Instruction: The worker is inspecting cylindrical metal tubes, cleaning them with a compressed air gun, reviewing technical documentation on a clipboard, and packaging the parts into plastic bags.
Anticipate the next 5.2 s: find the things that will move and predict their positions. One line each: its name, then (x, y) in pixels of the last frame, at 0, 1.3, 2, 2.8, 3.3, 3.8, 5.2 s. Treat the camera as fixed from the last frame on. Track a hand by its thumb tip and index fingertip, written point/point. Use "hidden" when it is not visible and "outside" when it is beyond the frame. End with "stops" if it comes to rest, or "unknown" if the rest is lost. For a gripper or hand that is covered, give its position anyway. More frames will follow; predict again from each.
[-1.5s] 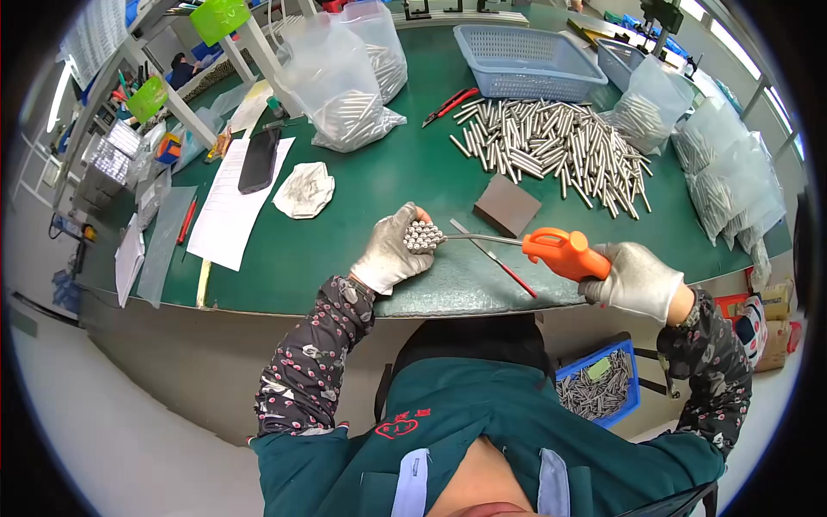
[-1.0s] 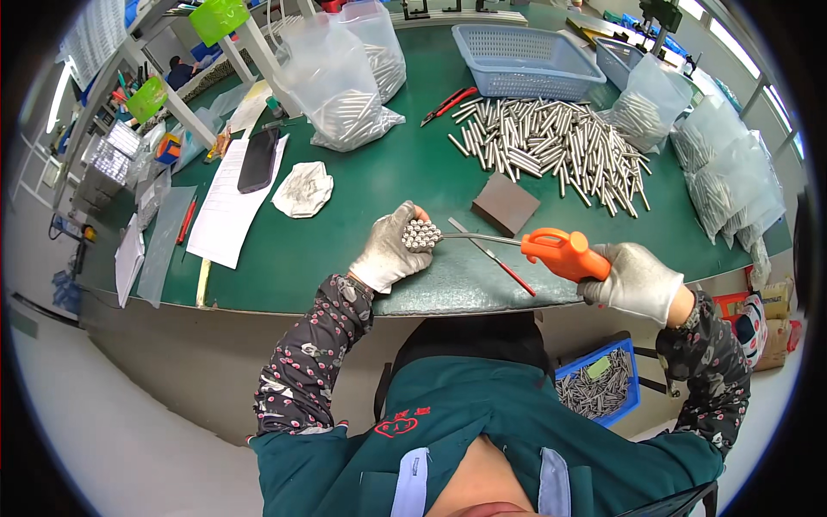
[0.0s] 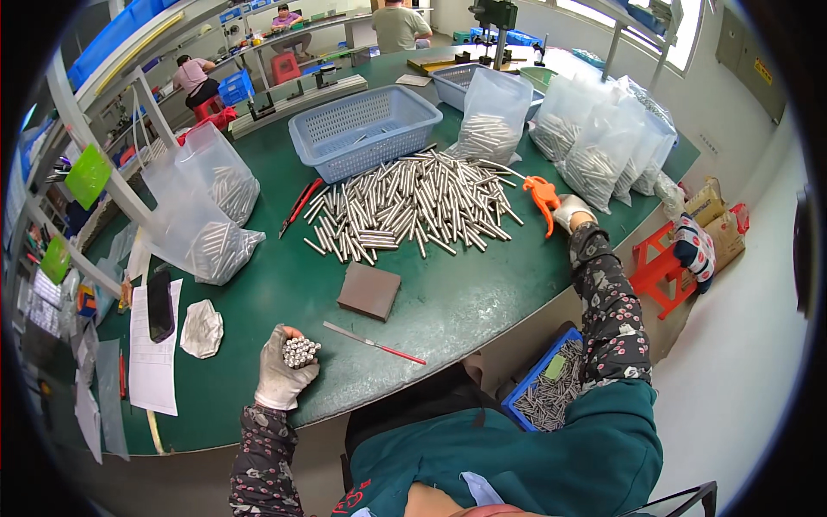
orange compressed air gun: (544, 196) (523, 224) stops
bundle of metal tubes: (300, 352) (303, 344) (289, 340) (285, 343) stops
left hand: (315, 363)/(299, 343) (321, 360)/(305, 336) (314, 361)/(288, 323) (316, 360)/(285, 323) (317, 362)/(289, 330) (314, 362)/(290, 327) (311, 358)/(290, 339)
right hand: (551, 211)/(553, 204) (504, 498)/(503, 462) (297, 354)/(292, 327) (296, 358)/(291, 327) (301, 358)/(292, 329) (299, 354)/(292, 328) (311, 307)/(312, 297)

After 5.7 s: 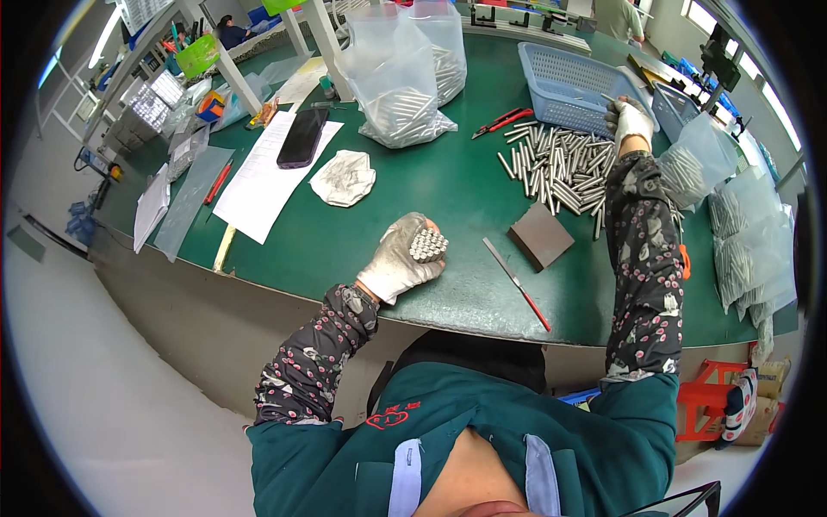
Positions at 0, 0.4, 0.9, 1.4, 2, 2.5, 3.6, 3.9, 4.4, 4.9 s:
single metal tube: hidden hidden hidden hidden hidden hidden (450, 237) (561, 111) hidden hidden
left hand: (439, 269)/(433, 239) (439, 269)/(430, 242) (442, 262)/(434, 233) (439, 262)/(433, 230) (435, 267)/(433, 235) (439, 262)/(433, 236) (442, 265)/(434, 235) (441, 269)/(436, 240) (440, 277)/(437, 248) (440, 272)/(435, 221)
right hand: (612, 98)/(614, 94) (608, 104)/(613, 93) (452, 256)/(450, 238) (438, 248)/(440, 230) (436, 255)/(443, 240) (439, 259)/(443, 241) (464, 221)/(467, 217) (580, 103)/(576, 104) (617, 97)/(617, 94) (481, 218)/(480, 199)

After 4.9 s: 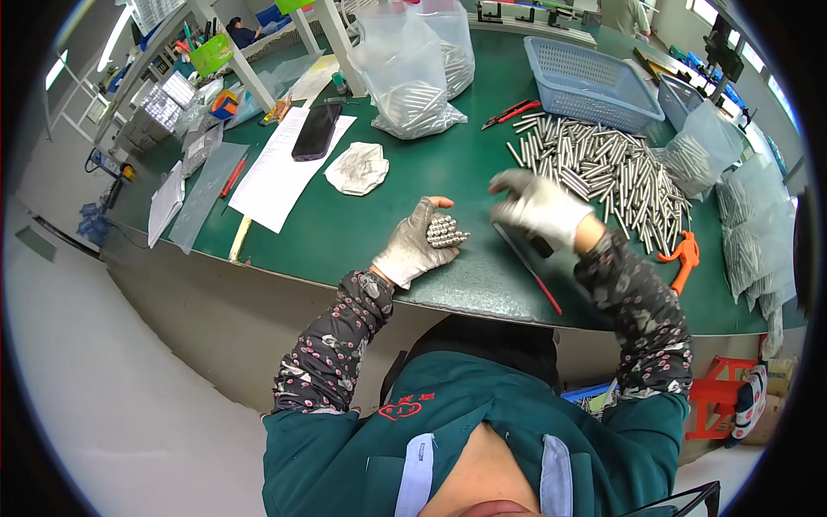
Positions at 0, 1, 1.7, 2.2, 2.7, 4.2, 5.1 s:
bundle of metal tubes: (445, 233) (427, 226) (429, 226) (433, 229) stops
brown sanding block: (541, 238) (541, 238) (541, 238) (517, 227) (493, 217) (460, 218) (527, 214)
left hand: (456, 260)/(451, 210) (447, 258)/(448, 209) (453, 255)/(447, 203) (449, 256)/(448, 215) (450, 255)/(445, 221) (446, 245)/(437, 218) (448, 255)/(445, 225)
right hand: (495, 206)/(493, 188) (437, 236)/(441, 218) (439, 237)/(440, 218) (508, 217)/(527, 185) (490, 242)/(494, 199) (456, 236)/(459, 219) (515, 227)/(530, 192)

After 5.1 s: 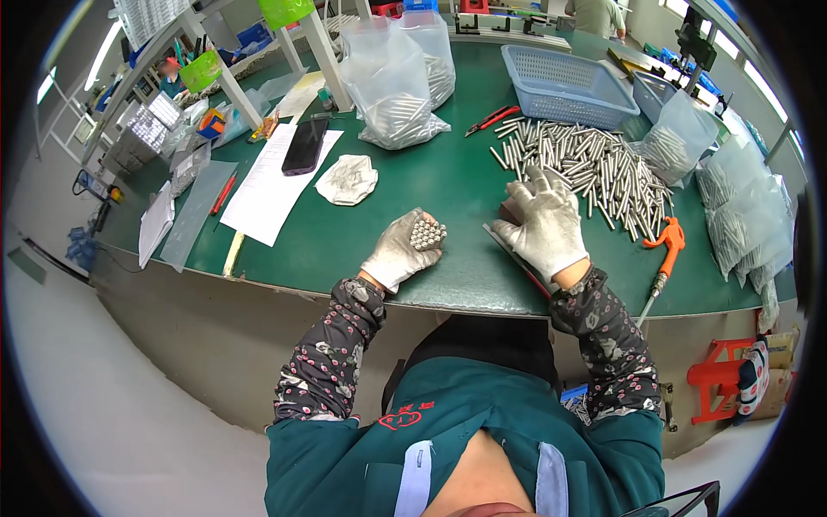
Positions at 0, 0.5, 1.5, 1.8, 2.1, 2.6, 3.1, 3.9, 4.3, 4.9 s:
bundle of metal tubes: (426, 234) (440, 235) (454, 229) (447, 230) (433, 230) (464, 318) (487, 363) (479, 358) (478, 353) (467, 348)
brown sanding block: (514, 211) (531, 212) stops
left hand: (439, 257)/(435, 229) (460, 258)/(450, 219) (429, 275)/(415, 209) (486, 262)/(448, 193) (466, 235)/(446, 211) (479, 314)/(476, 293) (494, 371)/(494, 350) (487, 370)/(488, 353) (488, 368)/(485, 349) (477, 360)/(473, 350)
right hand: (504, 225)/(516, 190) (428, 249)/(447, 212) (455, 194)/(450, 201) (455, 208)/(439, 207) (456, 214)/(438, 209) (472, 275)/(448, 271) (490, 333)/(477, 337) (483, 334)/(471, 335) (490, 335)/(470, 340) (672, 259)/(680, 267)

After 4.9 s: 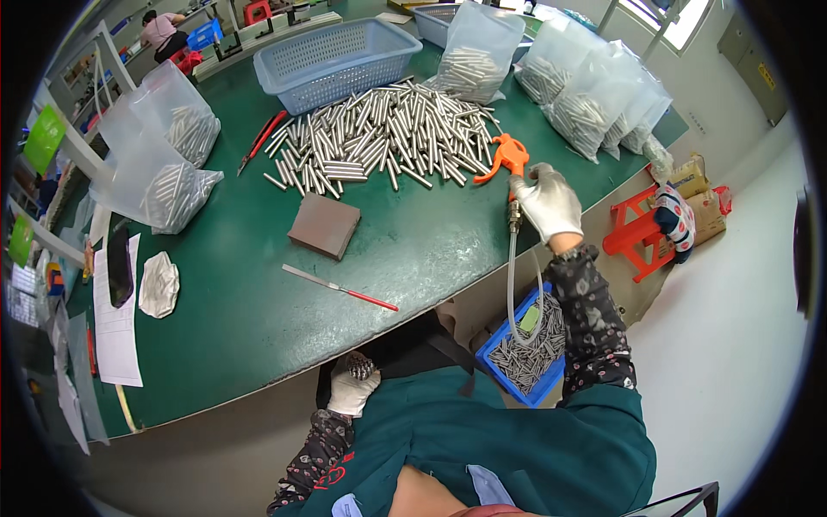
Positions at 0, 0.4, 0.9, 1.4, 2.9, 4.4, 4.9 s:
orange compressed air gun: (512, 156) (545, 142) (538, 325) (469, 354) (469, 350) (467, 344) (460, 344)
right hand: (516, 180)/(532, 180) (548, 178)/(544, 181) (553, 352)/(515, 352) (493, 373)/(488, 357) (495, 371)/(496, 357) (488, 359)/(490, 346) (484, 362)/(486, 346)

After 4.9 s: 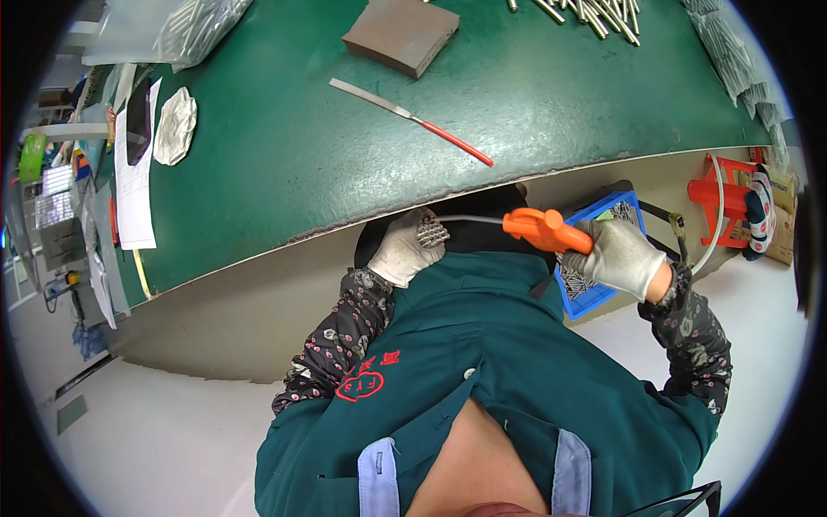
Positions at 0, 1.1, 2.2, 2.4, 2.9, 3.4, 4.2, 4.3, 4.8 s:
orange compressed air gun: (547, 231) (689, 49) (692, 43) stops
bundle of metal tubes: (432, 233) (424, 224) (274, 151) (283, 143) (282, 148) (269, 157) (274, 157) (265, 153) (230, 157)
left hand: (444, 251)/(437, 226) (437, 240)/(429, 221) (328, 165)/(293, 136) (325, 160)/(294, 127) (323, 165)/(278, 116) (313, 174)/(259, 104) (295, 159)/(282, 153) (275, 146)/(267, 146) (205, 146)/(210, 142)
right hand: (564, 264)/(570, 244) (672, 63)/(677, 67) (318, 162)/(318, 121) (302, 157)/(304, 118) (302, 163)/(296, 124) (293, 164)/(287, 125) (330, 132)/(317, 106) (324, 131)/(311, 108) (321, 141)/(309, 124)

